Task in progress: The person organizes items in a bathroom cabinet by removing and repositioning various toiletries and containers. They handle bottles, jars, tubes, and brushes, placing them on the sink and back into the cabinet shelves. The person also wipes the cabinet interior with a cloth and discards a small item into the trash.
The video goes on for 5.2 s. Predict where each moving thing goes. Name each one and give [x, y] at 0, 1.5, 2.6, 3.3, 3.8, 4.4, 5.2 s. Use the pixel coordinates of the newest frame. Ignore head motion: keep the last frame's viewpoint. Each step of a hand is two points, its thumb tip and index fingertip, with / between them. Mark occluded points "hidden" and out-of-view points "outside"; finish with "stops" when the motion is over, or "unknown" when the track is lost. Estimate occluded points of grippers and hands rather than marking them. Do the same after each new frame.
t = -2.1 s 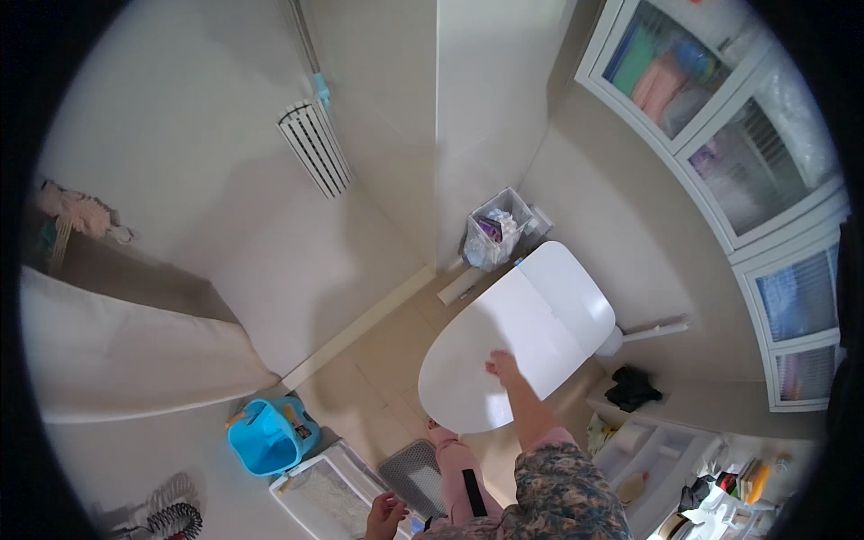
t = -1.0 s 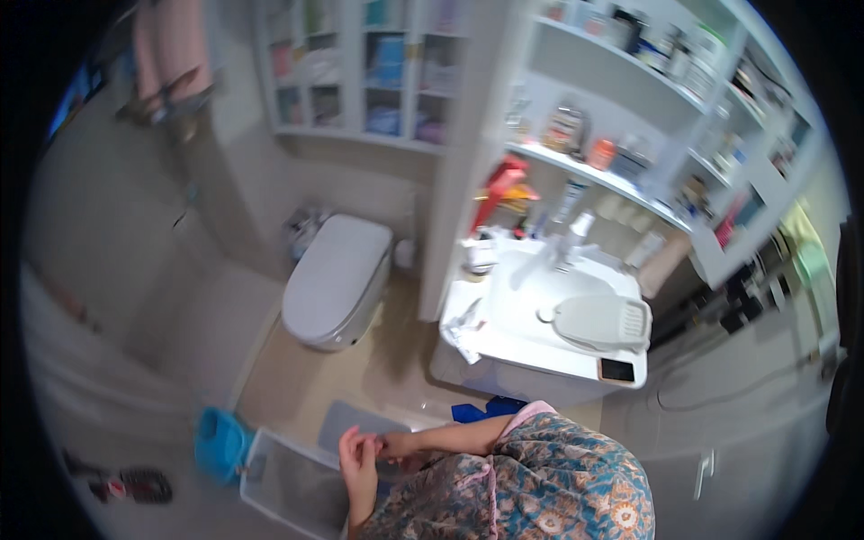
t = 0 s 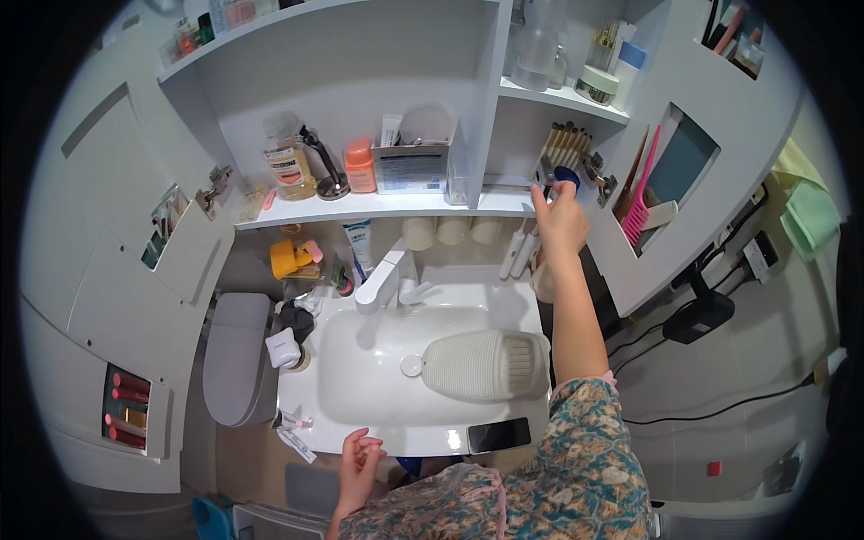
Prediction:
blue-capped container: [566, 177] [573, 173] [375, 333] [302, 388] stops
dark metallic lipstick tubes: [544, 178] [327, 414] [275, 391] [286, 398] stops
left hand: [376, 448]/[367, 432] [347, 421]/[337, 412] [287, 398]/[282, 387] [299, 409]/[297, 395] [282, 404]/[283, 393] [235, 414]/[224, 410] [269, 413]/[258, 406]
right hand: [540, 189]/[556, 192] [570, 181]/[585, 171] [392, 342]/[389, 313] [317, 397]/[310, 378] [328, 400]/[319, 375] [540, 158]/[554, 185] [548, 149]/[560, 170]

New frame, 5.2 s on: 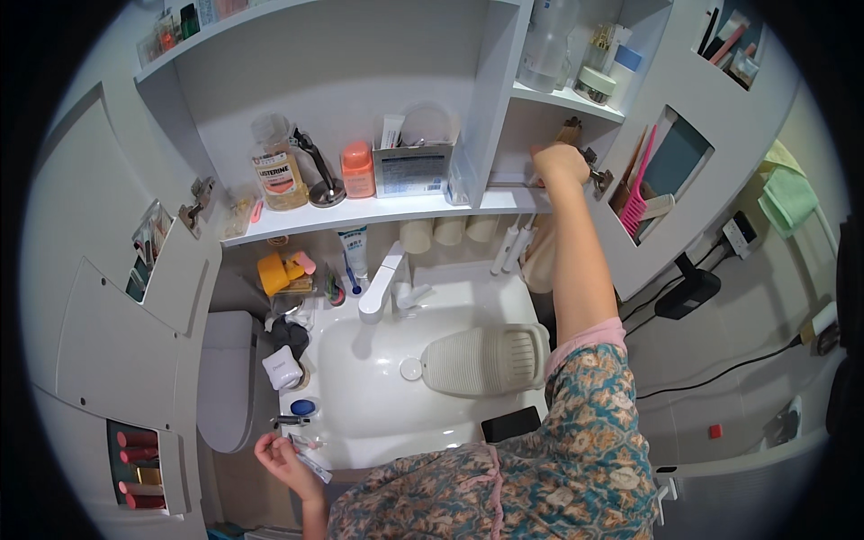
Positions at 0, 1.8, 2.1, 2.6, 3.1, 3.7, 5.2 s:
makeup brush set in clear holder: [567, 136] [346, 487] [354, 469] [390, 437] [406, 424] [408, 423] [413, 425]
dark gray cloth: [288, 336] [302, 335] [337, 331] [452, 341] [501, 167] [538, 176] [542, 178]
left hand: [280, 440]/[267, 435] [358, 500]/[346, 477] [363, 481]/[354, 460] [389, 452]/[390, 429] [400, 440]/[403, 416] stops
right hand: [538, 146]/[549, 166] [320, 336]/[316, 328] [347, 326]/[346, 323] [463, 310]/[459, 311] [481, 187]/[477, 183] [520, 188]/[516, 182] [552, 182]/[550, 169]

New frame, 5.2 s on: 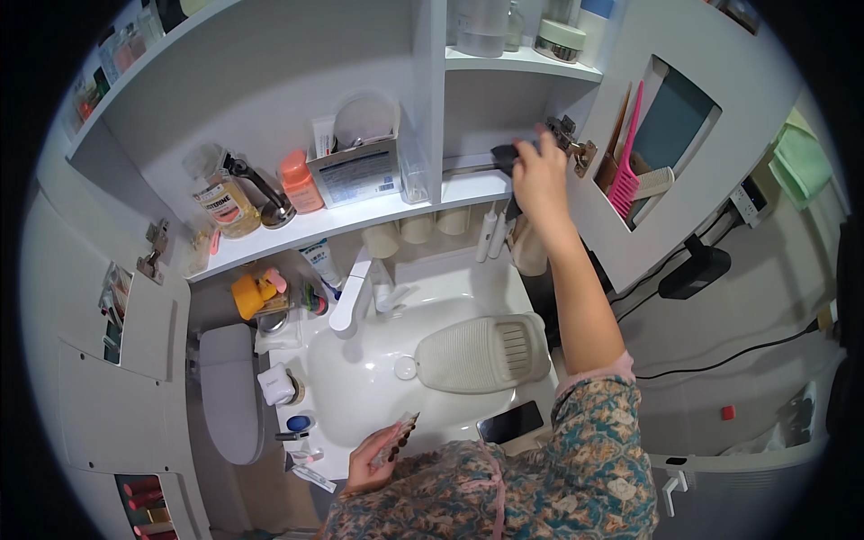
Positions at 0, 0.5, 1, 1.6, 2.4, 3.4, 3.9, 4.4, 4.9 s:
makeup brush set in clear holder: [398, 440] [406, 437] [410, 436] [418, 441] [399, 441] [395, 438] [399, 440] [409, 439] [408, 438]
dark gray cloth: [510, 158] [453, 165] [479, 206] [472, 208] [490, 198] [501, 160] [474, 162] [459, 198] [465, 175]
right hand: [523, 159]/[520, 144] [444, 192]/[436, 178] [491, 203]/[487, 185] [487, 203]/[481, 186] [497, 203]/[495, 185] [508, 161]/[510, 159] [478, 161]/[476, 157] [445, 167]/[431, 161] [468, 169]/[457, 157]

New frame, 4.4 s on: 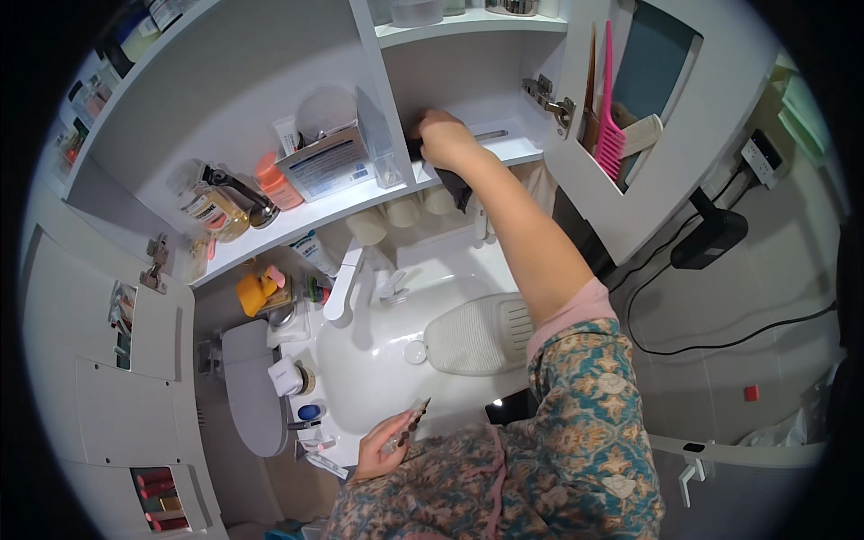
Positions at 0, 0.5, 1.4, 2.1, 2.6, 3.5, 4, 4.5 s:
makeup brush set in clear holder: [410, 425] [409, 425] [399, 425] [397, 417] [403, 411] [411, 398] [413, 408] [464, 368]
dark gray cloth: [447, 175] [444, 152] [507, 164] [588, 357] [559, 365] [564, 356] stops
left hand: [404, 444]/[407, 417] [404, 442]/[406, 414] [398, 442]/[399, 415] [401, 433]/[403, 416] [407, 432]/[410, 415] [414, 425]/[415, 402] [411, 426]/[406, 416] [449, 387]/[444, 377]
right hand: [428, 146]/[414, 141] [446, 145]/[434, 134] [522, 175]/[519, 167] [604, 344]/[610, 332] [566, 358]/[582, 344] [427, 406]/[422, 390] [424, 410]/[420, 395] [481, 375]/[489, 342]

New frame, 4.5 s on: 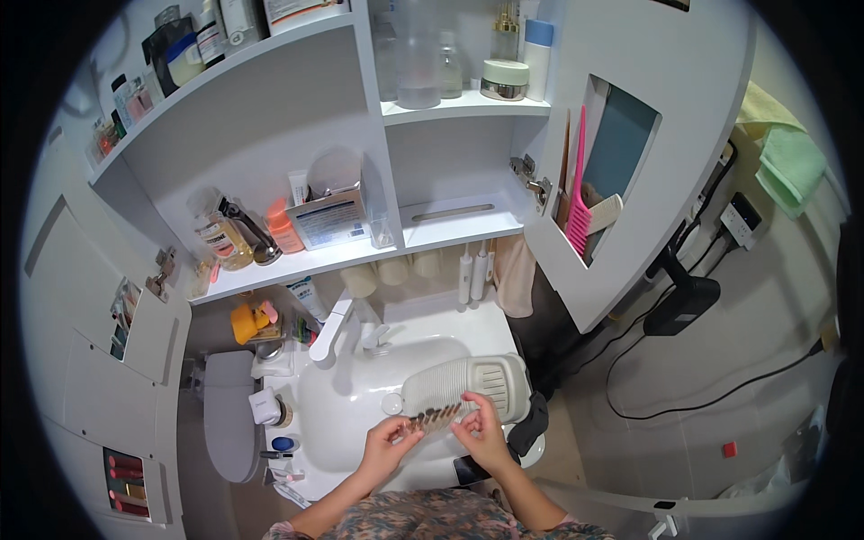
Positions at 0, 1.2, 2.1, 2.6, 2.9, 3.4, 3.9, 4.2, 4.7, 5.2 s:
makeup brush set in clear holder: [436, 418] [487, 162] [487, 161] [491, 163] stops
left hand: [420, 435]/[416, 426] [477, 170]/[472, 159] [466, 166]/[457, 152] [468, 172]/[458, 157] [475, 175]/[461, 159] [461, 407]/[454, 387] [287, 498]/[277, 493] [271, 501]/[265, 496] [258, 479]/[252, 473] [284, 457]/[281, 444]
right hand: [452, 427]/[462, 397] [510, 422]/[515, 407] [503, 419]/[505, 407] [499, 417]/[500, 406] unknown

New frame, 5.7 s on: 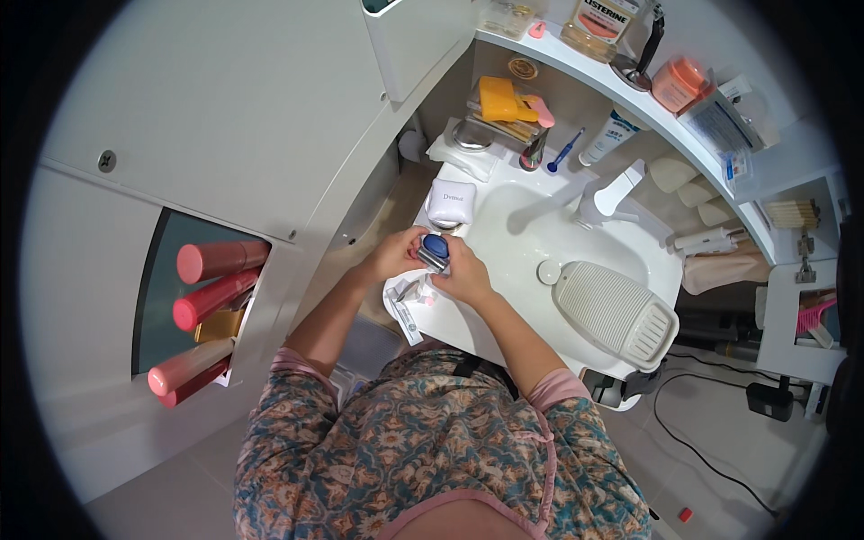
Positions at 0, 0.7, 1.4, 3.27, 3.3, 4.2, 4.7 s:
blue-capped container: [436, 246] [452, 245] [793, 266] [789, 235] stops
dark metallic lipstick tubes: [432, 259] [447, 260] [778, 256] [776, 218] [776, 216] [773, 216] [776, 223]
left hand: [424, 266]/[427, 240] [429, 268]/[444, 238] [476, 248]/[477, 207] [587, 319]/[599, 297] [600, 315]/[612, 295] [765, 230]/[766, 209] [767, 240]/[768, 214]
right hand: [435, 275]/[444, 238] [441, 269]/[457, 241] [766, 255]/[776, 266] [769, 225]/[790, 244] [769, 224]/[790, 242] [768, 243]/[788, 244] [763, 246]/[779, 245]

